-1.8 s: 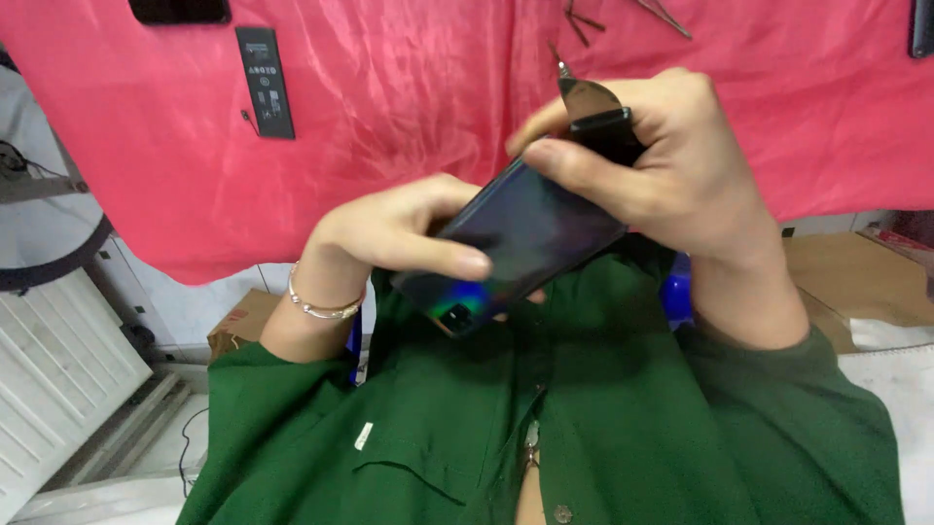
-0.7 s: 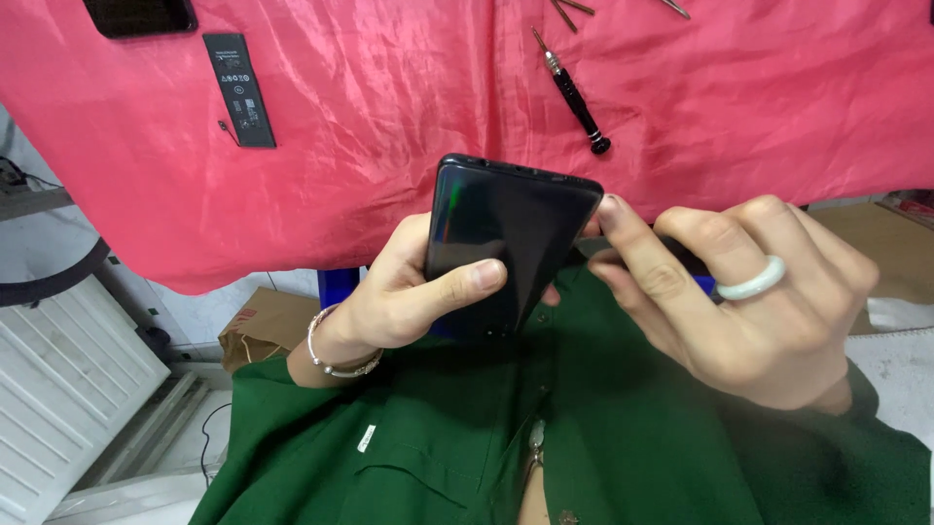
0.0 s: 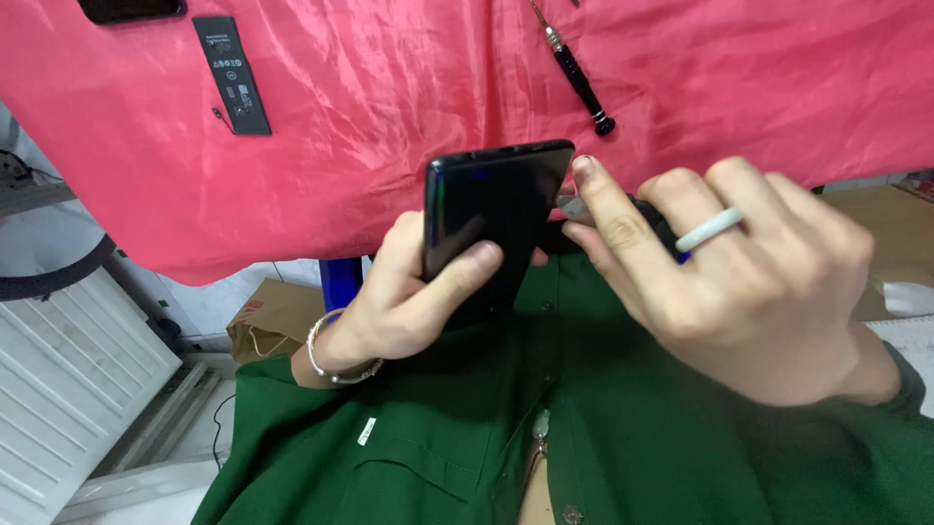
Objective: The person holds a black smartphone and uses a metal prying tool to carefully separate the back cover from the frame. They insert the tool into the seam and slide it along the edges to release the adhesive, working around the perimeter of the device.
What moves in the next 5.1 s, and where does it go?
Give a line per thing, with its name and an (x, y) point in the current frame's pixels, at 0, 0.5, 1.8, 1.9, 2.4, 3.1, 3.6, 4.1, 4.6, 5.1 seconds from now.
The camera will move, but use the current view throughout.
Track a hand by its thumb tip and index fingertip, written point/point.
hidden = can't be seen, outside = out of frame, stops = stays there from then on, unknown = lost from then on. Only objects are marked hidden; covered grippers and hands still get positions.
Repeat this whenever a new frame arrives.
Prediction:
black Samsung smartphone with iridescent back: (492, 222) (491, 233) (505, 260) (505, 261) (499, 284) (507, 251) (505, 245) (499, 194) (469, 34) outside
metal prying tool with black handle: (635, 217) (634, 217) (670, 214) (670, 216) (676, 219) (644, 263) (605, 276) (659, 237) (738, 113) outside
left hand: (496, 250)/(534, 224) (493, 250)/(537, 258) (505, 282)/(544, 286) (503, 284)/(539, 291) (499, 298)/(555, 261) (499, 258)/(557, 214) (497, 257)/(541, 261) (498, 208)/(520, 187) outside/(519, 17) outside
right hand: (564, 209)/(581, 160) (572, 233)/(572, 167) (600, 217)/(590, 152) (599, 213)/(589, 158) (610, 229)/(580, 186) (642, 255)/(615, 248) (609, 260)/(587, 258) (637, 190)/(610, 225) outside/(622, 61) outside

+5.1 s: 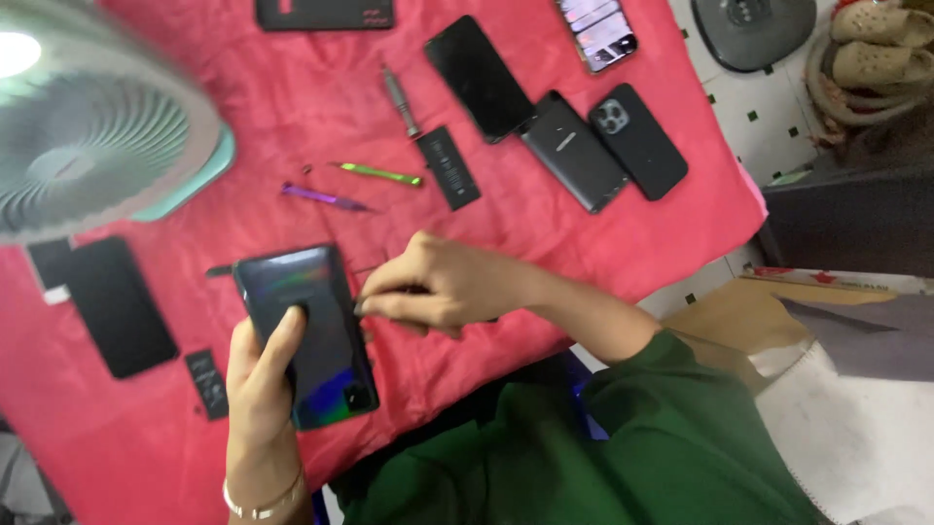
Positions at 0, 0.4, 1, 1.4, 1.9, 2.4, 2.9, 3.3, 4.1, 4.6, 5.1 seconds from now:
black Samsung smartphone with iridescent back: (309, 332) (371, 304) (386, 283) (376, 290) (381, 290) (373, 302) (364, 313) (359, 329) (290, 388) (251, 458) (250, 473)
metal prying tool with black handle: (391, 303) (447, 245) (451, 223) (449, 220) (451, 218) (448, 234) (433, 263) (414, 299) (354, 387) (321, 449) (315, 466)
left hand: (297, 313)/(306, 302) (355, 284)/(362, 282) (377, 268)/(380, 264) (372, 275)/(371, 271) (375, 273)/(374, 270) (363, 284)/(363, 280) (348, 292)/(355, 289) (346, 298)/(360, 294) (266, 373)/(293, 387) (227, 445)/(253, 456) (220, 461)/(250, 468)
right hand: (368, 309)/(369, 325) (428, 252)/(432, 270) (448, 237)/(446, 201) (450, 229)/(449, 200) (450, 222)/(451, 201) (449, 235)/(445, 217) (433, 261)/(433, 253) (416, 300)/(413, 276) (354, 392)/(342, 360) (325, 452)/(309, 421) (320, 469)/(303, 437)

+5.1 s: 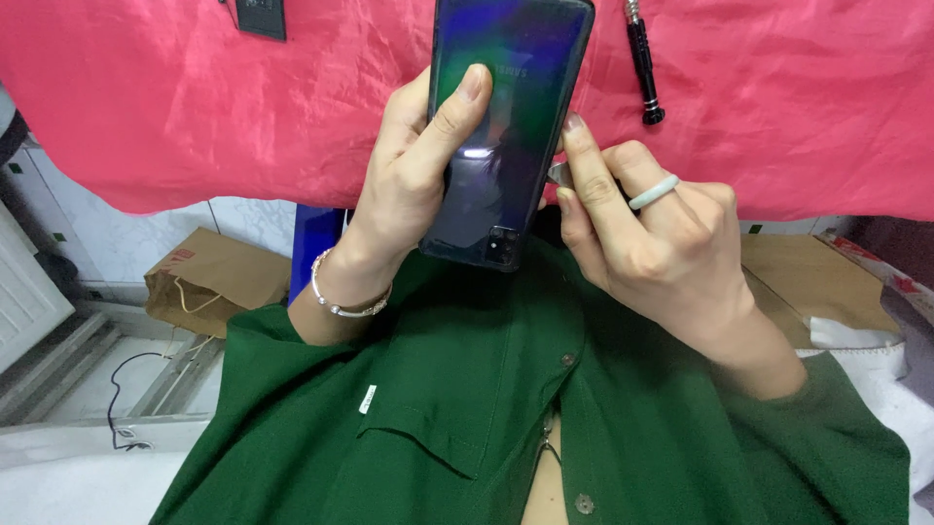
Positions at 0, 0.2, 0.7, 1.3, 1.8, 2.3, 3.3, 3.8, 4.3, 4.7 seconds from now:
black Samsung smartphone with iridescent back: (501, 128) (489, 108) (503, 130) (505, 136) (504, 139) (500, 149) (498, 142) (493, 129) stops
metal prying tool with black handle: (563, 176) (539, 213) (609, 216) (597, 204) (598, 196) (581, 186) (562, 202) (566, 189) (543, 208) (542, 215)
left hand: (480, 75)/(485, 123) (460, 59)/(481, 101) (474, 62)/(549, 126) (473, 90)/(532, 92) (476, 114)/(507, 137) (488, 149)/(507, 160) (478, 107)/(514, 131) (471, 101)/(440, 160) (455, 93)/(447, 150) (459, 89)/(454, 147)
right hand: (566, 185)/(571, 122) (546, 222)/(544, 160) (594, 221)/(604, 153) (584, 209)/(603, 135) (588, 199)/(608, 132) (581, 184)/(589, 131) (564, 205)/(567, 149) (565, 199)/(573, 151) (549, 207)/(545, 175) (547, 216)/(543, 180)

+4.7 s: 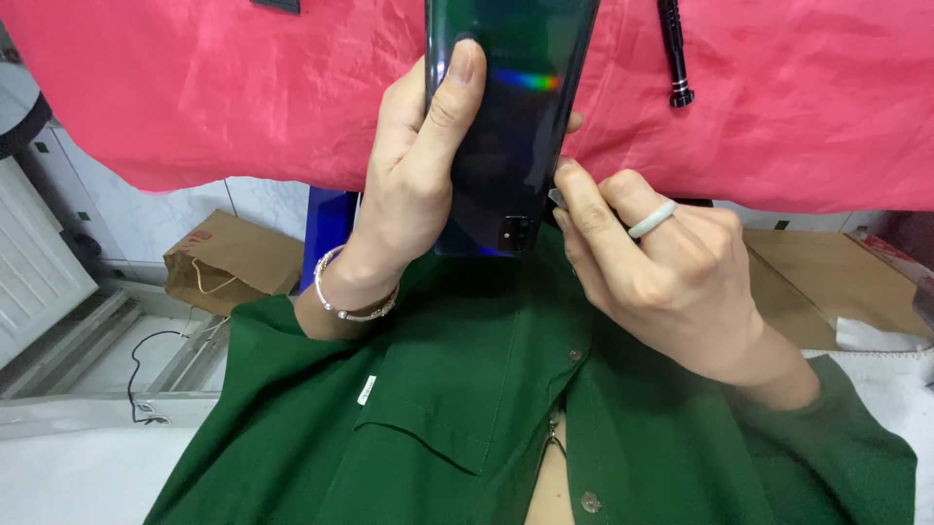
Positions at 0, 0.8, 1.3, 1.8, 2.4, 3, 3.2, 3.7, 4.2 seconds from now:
black Samsung smartphone with iridescent back: (504, 102) (510, 107) (516, 109) (522, 114) (526, 116) (528, 130) (528, 129) (524, 122) (512, 103)
metal prying tool with black handle: (559, 198) (563, 210) (565, 219) (568, 230) (572, 237) (579, 259) (578, 260) (574, 272) (590, 258)
left hand: (474, 56)/(468, 121) (472, 28)/(554, 79) (472, 25)/(558, 74) (471, 24)/(569, 75) (460, 23)/(589, 89) (451, 29)/(614, 126) (451, 28)/(612, 122) (444, 25)/(607, 115) (393, 25)/(598, 68)
right hand: (564, 199)/(561, 161) (566, 216)/(565, 163) (565, 224)/(568, 168) (567, 235)/(570, 174) (571, 246)/(574, 182) (519, 303)/(586, 215) (528, 304)/(584, 216) (535, 299)/(579, 227) (550, 269)/(589, 213)

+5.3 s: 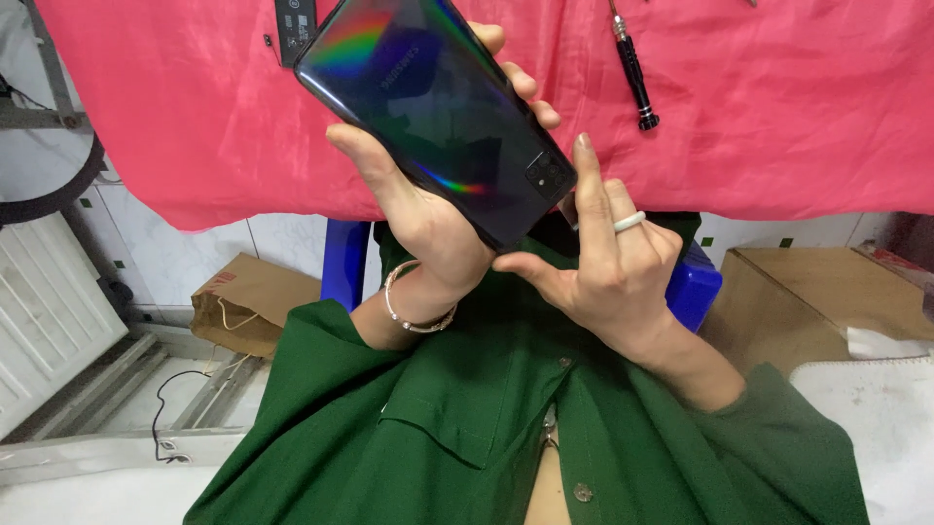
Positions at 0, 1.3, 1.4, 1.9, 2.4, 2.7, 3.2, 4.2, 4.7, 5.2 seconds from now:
black Samsung smartphone with iridescent back: (435, 114) (421, 94) (421, 93) (418, 101) (422, 99) (405, 137) (487, 120) (520, 139) (542, 192) (548, 200)
metal prying tool with black handle: (569, 213) (537, 223) (537, 223) (540, 223) (542, 224) (545, 217) (639, 140) (689, 92) (689, 146) (692, 171)
left hand: (332, 134)/(474, 35) (336, 138)/(454, 14) (346, 137)/(462, 19) (364, 138)/(480, 41) (380, 162)/(498, 73) (368, 240)/(416, 75) (486, 194)/(454, 120) (423, 95)/(546, 107) (480, 138)/(600, 184) (492, 141)/(607, 186)
right hand: (498, 266)/(590, 143) (508, 242)/(549, 182) (511, 240)/(548, 183) (520, 236)/(549, 185) (526, 239)/(552, 186) (532, 228)/(543, 179) (612, 128)/(623, 97) (617, 116)/(608, 64) (660, 161)/(717, 55) (672, 170)/(706, 106)

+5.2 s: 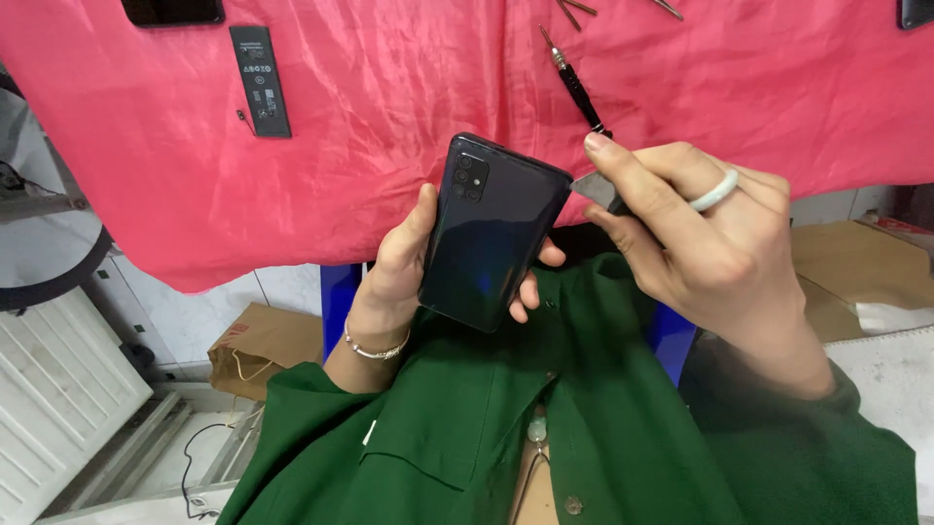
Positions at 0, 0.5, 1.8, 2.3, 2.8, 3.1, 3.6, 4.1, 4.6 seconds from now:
black Samsung smartphone with iridescent back: (492, 232) (497, 232) (512, 253) (518, 260) (519, 255) (508, 265) (510, 249) stops
metal prying tool with black handle: (604, 194) (612, 191) (675, 224) (681, 239) (629, 236) (604, 235) (605, 218) (604, 231) hidden
left hand: (428, 188)/(548, 211) (434, 188)/(553, 212) (457, 236)/(546, 247) (465, 241)/(547, 280) (478, 243)/(553, 264) (477, 225)/(550, 260) (473, 207)/(555, 230) (482, 202)/(558, 240) (476, 192)/(553, 239)
right hand: (588, 195)/(602, 138) (601, 190)/(608, 134) (603, 207)/(616, 184) (608, 213)/(613, 195) (654, 203)/(610, 194) (616, 216)/(605, 207) (602, 213)/(595, 185) (589, 231)/(607, 190) (584, 225)/(597, 187)

